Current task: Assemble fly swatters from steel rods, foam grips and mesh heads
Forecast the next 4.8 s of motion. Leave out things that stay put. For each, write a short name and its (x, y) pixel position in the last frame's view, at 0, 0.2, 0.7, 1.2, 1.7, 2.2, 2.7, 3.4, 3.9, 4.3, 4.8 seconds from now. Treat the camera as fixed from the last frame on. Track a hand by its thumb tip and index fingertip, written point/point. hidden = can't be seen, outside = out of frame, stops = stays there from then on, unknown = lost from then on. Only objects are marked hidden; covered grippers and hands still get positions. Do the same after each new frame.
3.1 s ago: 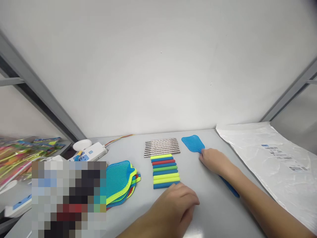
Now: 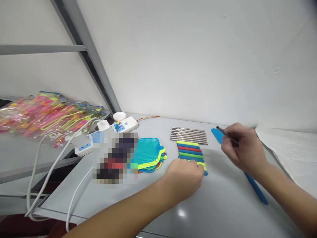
telescopic steel rod: (230, 138) (232, 174) (223, 187) (222, 185) (237, 181) (236, 198) (284, 169) (236, 153) (225, 166) (226, 174) (222, 170)
blue foam grip: (204, 173) (204, 173) (204, 173) (199, 163) (209, 149) (211, 166) (222, 181) (218, 178) (215, 176) (217, 177) (213, 173)
left hand: (198, 177)/(195, 175) (198, 177)/(198, 174) (204, 198)/(210, 193) (199, 192)/(199, 192) (207, 191)/(204, 188) (214, 174)/(214, 165) (223, 186)/(217, 193) (219, 184)/(212, 189) (221, 185)/(212, 189) (225, 188)/(218, 195) (223, 185)/(228, 192)
right hand: (224, 138)/(222, 134) (229, 164)/(221, 160) (214, 180)/(213, 182) (209, 175)/(208, 177) (219, 167)/(217, 161) (217, 181)/(213, 177) (281, 148)/(264, 160) (216, 144)/(214, 162) (236, 130)/(234, 154) (233, 147)/(235, 176) (221, 148)/(225, 172)

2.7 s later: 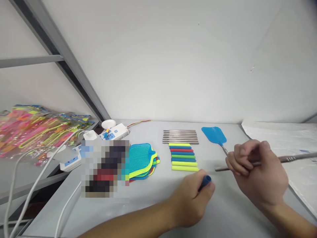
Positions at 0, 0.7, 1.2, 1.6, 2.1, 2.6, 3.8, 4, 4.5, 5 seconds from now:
telescopic steel rod: (263, 163) (220, 153) (208, 167) (210, 174) (207, 168) (213, 166) (209, 165) (199, 165) (199, 169) (206, 172)
blue foam grip: (204, 184) (202, 181) (199, 179) (200, 181) (197, 177) (199, 179) (198, 180) (179, 203) (177, 202) (181, 201)
blue mesh swatter head: (139, 158) (139, 158) (139, 158) (139, 158) (139, 158) (139, 158) (139, 158) (139, 158) (139, 160) (153, 128)
left hand: (213, 185)/(208, 193) (210, 183)/(203, 189) (211, 184)/(203, 189) (214, 186)/(208, 194) (213, 184)/(218, 190) (213, 184)/(208, 189) (216, 188)/(211, 193) (213, 181)/(198, 190) (211, 188)/(206, 181) (210, 185)/(207, 192)
right hand: (258, 144)/(245, 156) (201, 147)/(200, 164) (215, 132)/(215, 156) (215, 148)/(219, 175) (205, 150)/(211, 173) (218, 133)/(222, 152) (212, 135)/(211, 145) (187, 131)/(183, 137) (140, 152)/(148, 146) (163, 124)/(167, 128)

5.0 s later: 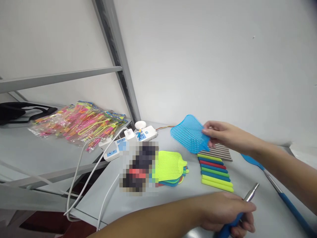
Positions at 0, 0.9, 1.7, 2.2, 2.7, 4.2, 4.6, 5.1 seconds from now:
telescopic steel rod: (251, 195) (245, 183) (247, 185) (248, 189) (245, 188) (256, 189) (248, 190) (254, 191)
blue foam grip: (233, 221) (236, 213) (235, 213) (230, 216) (227, 215) (231, 217) (219, 218) (217, 217)
blue mesh swatter head: (191, 134) (260, 154) (260, 160) (265, 168) (265, 167) (286, 168) (281, 175) (307, 169)
left hand: (254, 212)/(251, 220) (246, 186)/(247, 213) (249, 190)/(248, 216) (250, 191)/(243, 212) (246, 189)/(244, 211) (257, 189)/(255, 207) (250, 188)/(255, 208) (258, 193)/(253, 209)
right hand: (203, 132)/(204, 136) (269, 164)/(264, 172) (265, 169)/(280, 186) (259, 166)/(273, 183) (257, 168)/(269, 183) (261, 177)/(269, 190) (252, 178)/(262, 206) (266, 169)/(281, 193)

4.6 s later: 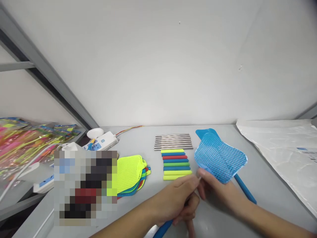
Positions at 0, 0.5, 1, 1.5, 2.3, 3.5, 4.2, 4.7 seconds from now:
telescopic steel rod: (197, 180) (202, 179) (207, 172) (209, 170) (219, 159) (246, 152) (249, 149) (245, 153)
blue foam grip: (168, 223) (164, 224) (161, 216) (165, 218) (156, 210) (145, 202) (135, 204) hidden
blue mesh swatter head: (220, 158) (237, 147) (252, 132) (255, 129) (289, 112) outside outside hidden
left hand: (198, 179)/(202, 197) (202, 182)/(198, 200) (198, 179)/(193, 199) (200, 180)/(196, 199) (194, 179)/(186, 198) (189, 181)/(173, 199) stops
right hand: (199, 168)/(209, 191) (212, 155)/(224, 173) (227, 138)/(234, 155) (204, 163)/(214, 186) (237, 133)/(240, 151) (275, 122)/(279, 142) (233, 142)/(236, 163) (236, 144)/(235, 164)

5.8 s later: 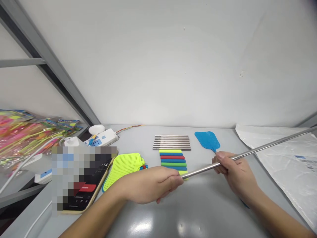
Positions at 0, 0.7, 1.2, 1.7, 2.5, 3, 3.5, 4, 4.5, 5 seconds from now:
telescopic steel rod: (238, 157) (226, 157) (225, 161) (220, 163) (236, 177) (237, 158) (226, 172) (249, 166) (219, 157) (207, 158)
blue foam grip: hidden (146, 172) (125, 153) (126, 155) (141, 157) (148, 158) (152, 168) (170, 169) (155, 163) (163, 164)
blue mesh swatter head: hidden outside outside outside outside outside outside outside (308, 151) (262, 149)
left hand: (184, 177)/(170, 195) (159, 177)/(145, 183) (131, 155)/(136, 149) (136, 154)/(134, 154) unknown
right hand: (216, 153)/(226, 172) (214, 152)/(211, 170) (211, 154)/(214, 168) (210, 156)/(212, 170) (205, 161)/(202, 188) (242, 141)/(236, 162) (209, 156)/(187, 162) (233, 150)/(205, 154) (234, 142)/(222, 153) (241, 141)/(219, 148)

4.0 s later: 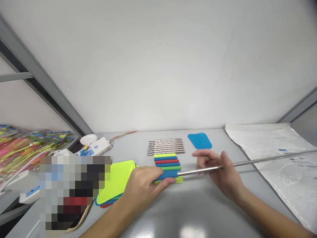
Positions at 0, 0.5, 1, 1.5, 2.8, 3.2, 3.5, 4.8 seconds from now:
telescopic steel rod: (234, 165) (208, 158) (198, 160) (196, 174) (196, 158) (219, 131) (228, 145) (210, 158)
blue foam grip: (163, 175) (148, 170) (157, 170) (172, 182) (177, 173) (233, 153) (248, 171) (216, 183)
blue mesh swatter head: (285, 156) (277, 146) (243, 147) (231, 163) (225, 135) (202, 103) (214, 130) (207, 141)
left hand: (170, 178)/(160, 182) (161, 169)/(145, 179) (164, 172)/(154, 177) (178, 184)/(162, 194) (174, 179)/(177, 184) (183, 207)/(180, 206) (179, 199)/(173, 203) (174, 191)/(168, 198)
right hand: (220, 150)/(195, 156) (221, 143)/(211, 154) (227, 141)/(209, 149) (206, 159)/(185, 160) (195, 164)/(190, 169) (222, 141)/(216, 145) (232, 153)/(238, 164) (212, 159)/(218, 170)

